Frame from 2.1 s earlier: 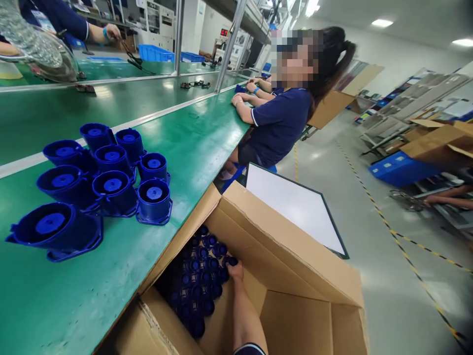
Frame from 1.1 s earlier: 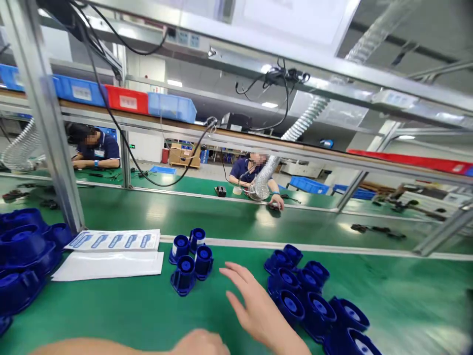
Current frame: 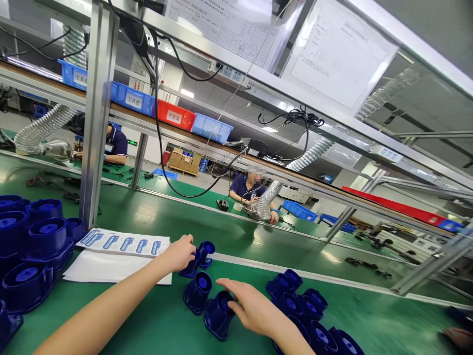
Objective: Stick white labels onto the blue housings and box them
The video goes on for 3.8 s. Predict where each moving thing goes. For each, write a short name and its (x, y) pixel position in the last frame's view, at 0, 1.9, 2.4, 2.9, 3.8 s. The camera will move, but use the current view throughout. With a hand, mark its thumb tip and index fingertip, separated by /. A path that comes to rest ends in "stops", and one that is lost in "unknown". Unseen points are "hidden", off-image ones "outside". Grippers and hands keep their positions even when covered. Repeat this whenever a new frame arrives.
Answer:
labeled blue housing: (190, 262) hidden hidden outside outside
labeled blue housing: (205, 254) hidden hidden outside outside
labeled blue housing: (220, 314) outside outside hidden hidden
right hand: (234, 304)/(216, 283) outside outside outside outside

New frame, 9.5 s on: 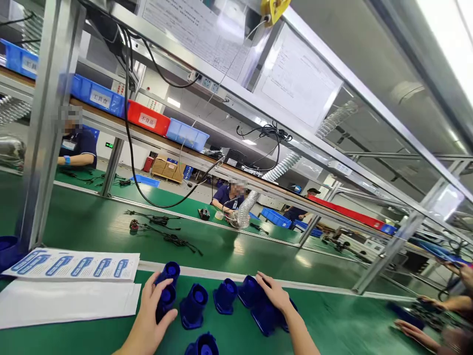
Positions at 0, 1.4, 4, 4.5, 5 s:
white label sheet: (68, 302) (74, 301) hidden (15, 353) (74, 354)
left hand: (169, 305)/(171, 283) (71, 345)/(82, 290) unknown
right hand: (257, 276)/(259, 273) (109, 319)/(135, 287) unknown

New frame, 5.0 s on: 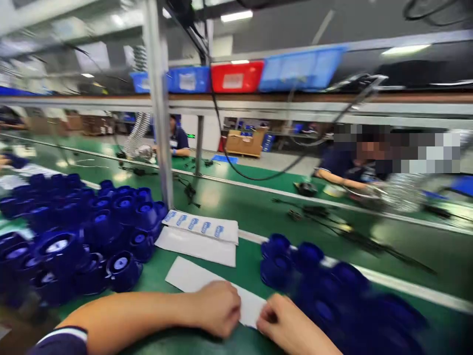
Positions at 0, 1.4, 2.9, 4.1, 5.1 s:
white label sheet: (211, 288) (214, 293) (236, 301) stops
left hand: (235, 324)/(232, 322) (237, 322)/(235, 329) (219, 317)/(220, 304) (215, 295)/(211, 299) (200, 285)/(197, 289)
right hand: (265, 327)/(263, 341) (273, 342)/(267, 352) (270, 323)/(279, 346) (270, 323)/(281, 343) (266, 322)/(278, 343)

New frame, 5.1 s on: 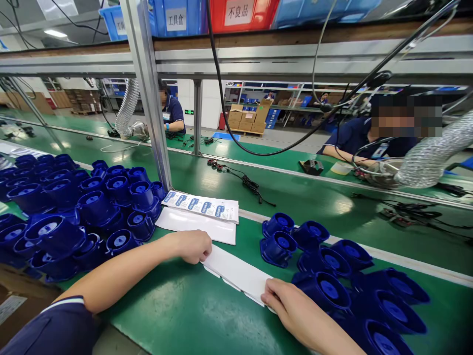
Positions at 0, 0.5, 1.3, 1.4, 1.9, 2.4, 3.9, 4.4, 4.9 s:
blue plastic housing: (323, 293) (323, 293) (323, 293) (323, 293) (323, 293) (323, 293) (236, 274) (244, 284) (241, 289)
white label sheet: (233, 271) (233, 270) (236, 276) (237, 279) (220, 267) (207, 245) (197, 231) stops
blue and white label: hidden hidden hidden hidden (256, 286) (280, 263) hidden (288, 231) (260, 240)
left hand: (200, 259)/(197, 263) (189, 258)/(197, 260) (238, 296)/(248, 292) (239, 290)/(243, 292) (218, 260)/(222, 271) (209, 237)/(209, 244) (233, 306)/(232, 248) (237, 328)/(236, 269) (243, 330)/(239, 269)
right hand: (263, 290)/(274, 307) (265, 289)/(273, 306) (263, 295)/(276, 310) (262, 295)/(276, 310) (274, 284)/(266, 280) (301, 265)/(295, 267) unknown

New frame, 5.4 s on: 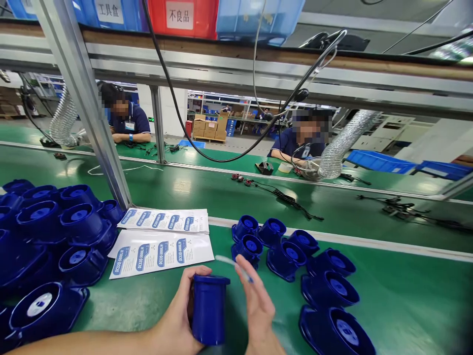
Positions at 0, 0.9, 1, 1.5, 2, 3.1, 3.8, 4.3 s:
blue plastic housing: (210, 309) (201, 294) (200, 292) (192, 277) (192, 275) stops
blue and white label: (234, 266) (227, 273) (241, 268) (229, 288) (229, 292) (219, 300) stops
left hand: (220, 342)/(207, 276) (216, 333)/(202, 269) (216, 334)/(201, 268) (206, 306)/(201, 260) (208, 307)/(204, 262) stops
right hand: outside/(249, 278) (218, 340)/(240, 282) (243, 304)/(253, 285) (236, 287)/(242, 293) (238, 294)/(245, 305) (227, 297)/(235, 313) stops

